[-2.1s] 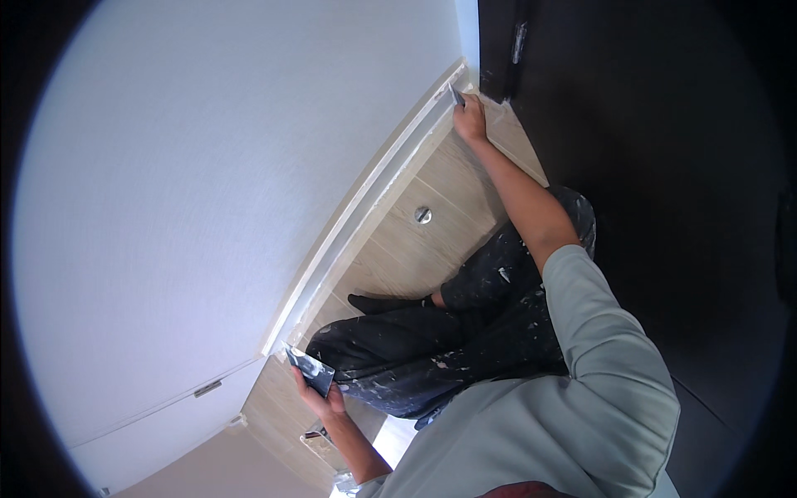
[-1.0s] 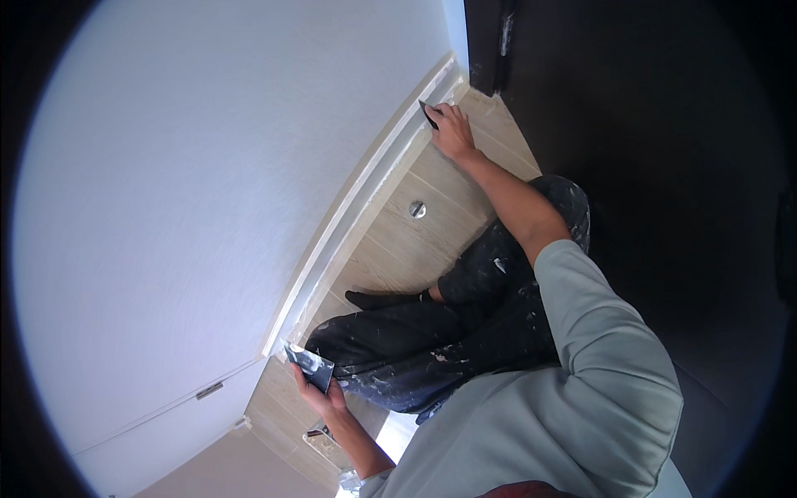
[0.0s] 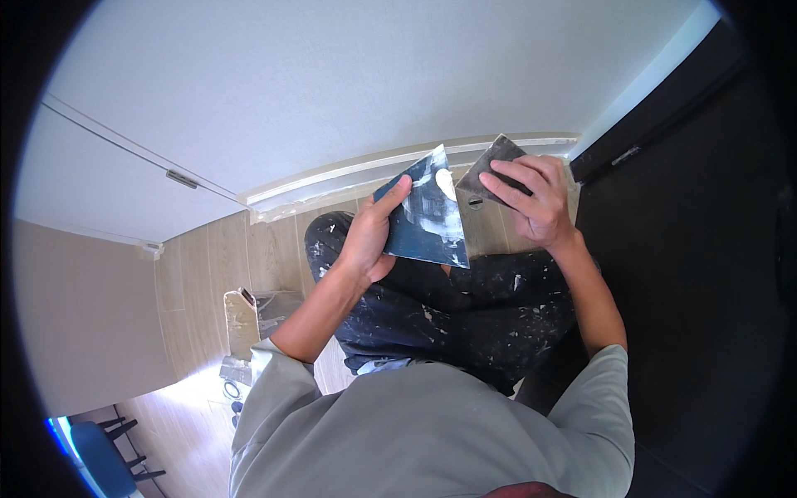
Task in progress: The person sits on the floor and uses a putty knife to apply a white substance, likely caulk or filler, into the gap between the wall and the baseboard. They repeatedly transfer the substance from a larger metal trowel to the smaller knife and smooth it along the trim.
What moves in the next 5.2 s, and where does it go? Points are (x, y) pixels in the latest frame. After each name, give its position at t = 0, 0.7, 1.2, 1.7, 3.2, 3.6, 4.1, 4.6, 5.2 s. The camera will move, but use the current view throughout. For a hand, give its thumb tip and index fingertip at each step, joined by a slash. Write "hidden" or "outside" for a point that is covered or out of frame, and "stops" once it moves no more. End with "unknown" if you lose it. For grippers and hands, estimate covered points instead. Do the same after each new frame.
wide blue metal scraper: (426, 214) (367, 207) (308, 236) (303, 234) (428, 204) (436, 218) (417, 219) (323, 222) (300, 241)
gray metal putty knife: (498, 173) (514, 152) (567, 158) (564, 153) (478, 185) (494, 178) (481, 163) (535, 153) (570, 153)
left hand: (406, 176)/(424, 185) (342, 181)/(357, 181) (290, 220)/(302, 216) (288, 218)/(300, 215) (408, 176)/(430, 182) (412, 180)/(433, 190) (399, 179)/(408, 184) (306, 202)/(322, 198) (289, 227)/(298, 224)
right hand: (512, 196)/(489, 179) (536, 170)/(520, 150) (564, 162)/(567, 154) (558, 159)/(564, 149) (499, 211)/(482, 185) (505, 203)/(486, 184) (498, 190)/(468, 181) (542, 164)/(533, 145) (566, 159)/(571, 153)

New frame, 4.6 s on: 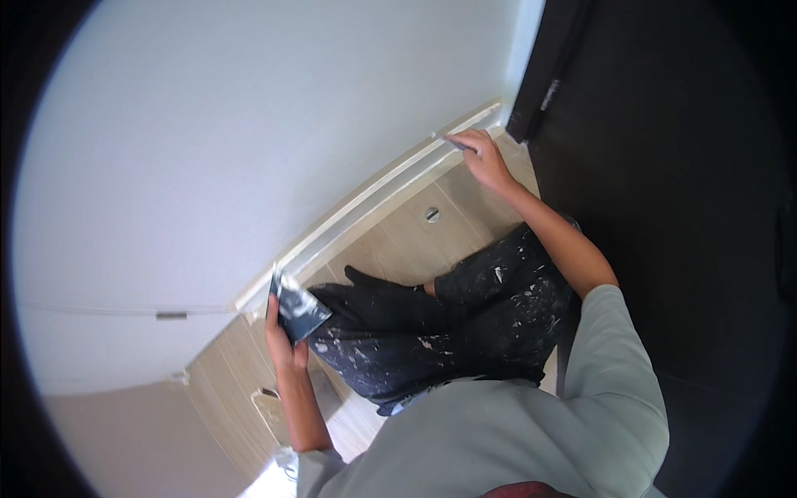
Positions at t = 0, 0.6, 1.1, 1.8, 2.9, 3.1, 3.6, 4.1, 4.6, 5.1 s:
wide blue metal scraper: (296, 306) (289, 328) (288, 331) (290, 330) (369, 255) (359, 271) (336, 253) (335, 251) (346, 253) (349, 253)
gray metal putty knife: (458, 144) (500, 120) (501, 117) (493, 119) (387, 242) (379, 244) (403, 201) (391, 236) (388, 243) (398, 254)
left hand: (273, 297)/(286, 286) (274, 320)/(280, 315) (272, 322)/(278, 316) (274, 320)/(281, 313) (335, 239)/(358, 232) (325, 246)/(353, 238) (292, 251)/(313, 230) (291, 249)/(316, 235) (305, 242)/(328, 234) (310, 236)/(335, 235)
right hand: (470, 151)/(452, 138) (498, 128)/(501, 118) (494, 129)/(503, 116) (491, 128)/(494, 119) (418, 254)/(385, 242) (414, 263)/(375, 256) (423, 215)/(408, 183) (416, 256)/(399, 220) (397, 259)/(385, 229) (399, 267)/(385, 241)

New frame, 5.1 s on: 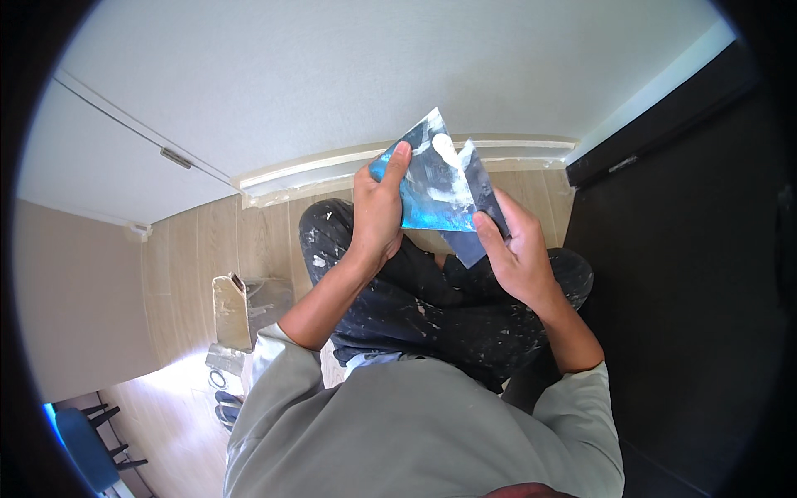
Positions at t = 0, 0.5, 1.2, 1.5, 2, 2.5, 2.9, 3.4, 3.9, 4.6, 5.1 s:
wide blue metal scraper: (428, 181) (400, 159) (439, 219) (424, 212) (418, 219) (391, 168) (384, 180) (410, 194) (337, 185) (300, 220) (289, 220)
gray metal putty knife: (481, 205) (523, 188) (535, 174) (494, 249) (478, 199) (525, 153) (492, 167) (501, 174) (558, 162) (573, 158) (563, 161)
left hand: (405, 144)/(421, 158) (360, 140)/(373, 140) (410, 186)/(426, 194) (415, 182)/(448, 195) (409, 181)/(425, 182) (374, 176)/(380, 168) (377, 196)/(380, 159) (412, 202)/(416, 175) (323, 175)/(329, 174) (283, 219)/(282, 210) (276, 235)/(264, 208)
right hand: (478, 217)/(472, 189) (550, 185)/(537, 175) (564, 190)/(549, 168) (489, 276)/(505, 226) (475, 228)/(469, 193) (556, 166)/(522, 154) (519, 170)/(486, 170) (524, 175)/(493, 179) (563, 167)/(550, 159) (568, 162)/(575, 157) (558, 182)/(575, 162)

